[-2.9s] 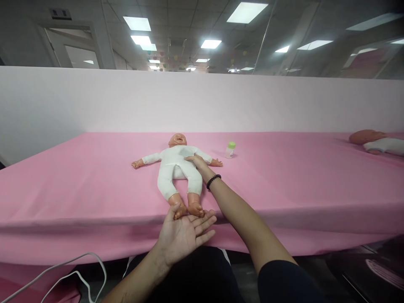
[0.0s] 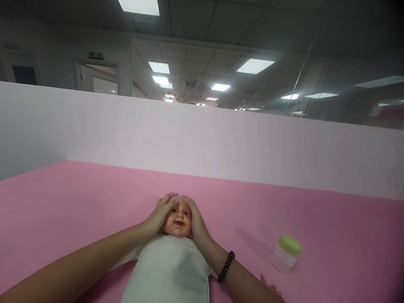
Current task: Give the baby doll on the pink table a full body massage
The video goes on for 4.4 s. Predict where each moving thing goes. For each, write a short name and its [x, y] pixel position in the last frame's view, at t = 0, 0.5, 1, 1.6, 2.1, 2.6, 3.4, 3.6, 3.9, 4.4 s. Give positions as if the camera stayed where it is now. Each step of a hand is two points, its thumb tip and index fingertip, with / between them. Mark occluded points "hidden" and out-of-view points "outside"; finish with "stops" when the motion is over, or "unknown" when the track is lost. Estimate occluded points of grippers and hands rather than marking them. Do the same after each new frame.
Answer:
left hand: [176, 201]/[177, 195] [172, 203]/[174, 196] [172, 203]/[174, 195] [174, 202]/[172, 195] [174, 204]/[172, 195] [172, 203]/[173, 195] [175, 204]/[173, 195] [172, 204]/[172, 195] [171, 203]/[172, 195] [174, 231]/[172, 194]
right hand: [184, 198]/[180, 197] [184, 202]/[182, 195] [186, 200]/[185, 201] [183, 204]/[185, 198] [182, 204]/[185, 198] [184, 205]/[185, 198] [182, 204]/[186, 198] [183, 206]/[185, 199] [180, 206]/[185, 197] [174, 231]/[186, 196]

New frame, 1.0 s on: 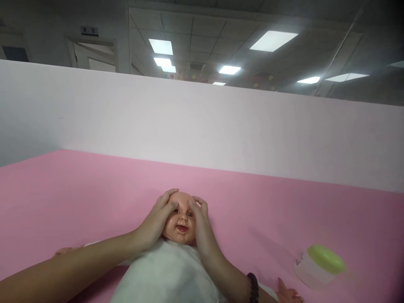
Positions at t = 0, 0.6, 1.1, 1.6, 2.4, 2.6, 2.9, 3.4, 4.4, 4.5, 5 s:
left hand: [176, 201]/[178, 190] [179, 202]/[176, 191] [178, 203]/[176, 191] [176, 202]/[176, 191] [179, 203]/[177, 191] [175, 203]/[176, 191] [174, 202]/[176, 191] [179, 240]/[176, 190] [173, 196]/[173, 193] stops
right hand: [193, 199]/[191, 198] [190, 205]/[191, 195] [188, 205]/[192, 195] [190, 206]/[192, 195] [189, 205]/[192, 195] [190, 207]/[192, 196] [187, 206]/[191, 193] [179, 241]/[192, 192] [186, 202]/[186, 194] stops

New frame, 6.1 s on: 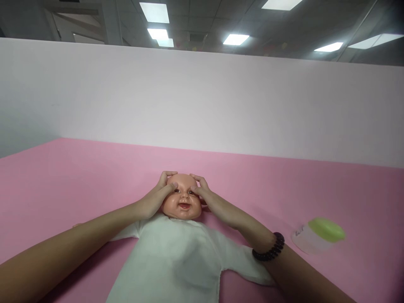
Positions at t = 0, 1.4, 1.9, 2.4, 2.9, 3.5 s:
left hand: [177, 180]/[176, 176] [183, 219]/[185, 176] [178, 219]/[184, 175] stops
right hand: [191, 184]/[190, 176] [189, 221]/[193, 174] stops

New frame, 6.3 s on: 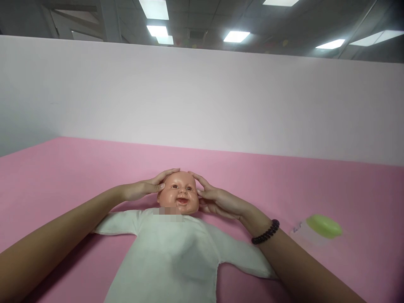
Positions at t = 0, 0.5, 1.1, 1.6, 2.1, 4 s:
baby doll with white cloth body: [172, 258] [172, 258] [172, 258] [172, 259] [172, 259] [182, 242]
left hand: [165, 186]/[176, 170] [167, 183]/[176, 170] [164, 188]/[175, 169] [171, 200]/[181, 180] [174, 208]/[183, 188] [158, 200]/[157, 192]
right hand: [194, 192]/[189, 173] [191, 184]/[188, 173] [194, 192]/[188, 173] [191, 186]/[189, 175] [192, 188]/[191, 175] [207, 220]/[198, 219]

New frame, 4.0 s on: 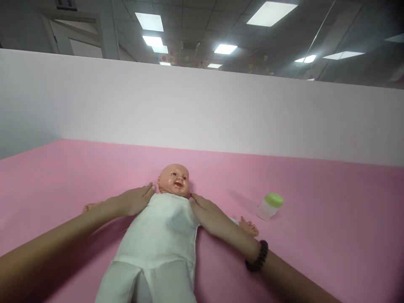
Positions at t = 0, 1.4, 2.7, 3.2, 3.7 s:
clear bottle with green cap: [270, 206] [267, 204] [226, 218] stops
left hand: [154, 187]/[154, 184] [171, 202]/[179, 186] [192, 190]/[215, 204] stops
right hand: [192, 199]/[186, 202] [260, 197]/[272, 194] unknown

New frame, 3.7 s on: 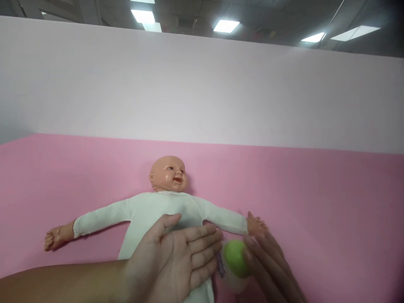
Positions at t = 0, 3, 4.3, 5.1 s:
right hand: [245, 278]/[241, 255] [229, 268]/[221, 235] [201, 267]/[184, 251] [203, 245]/[192, 231]

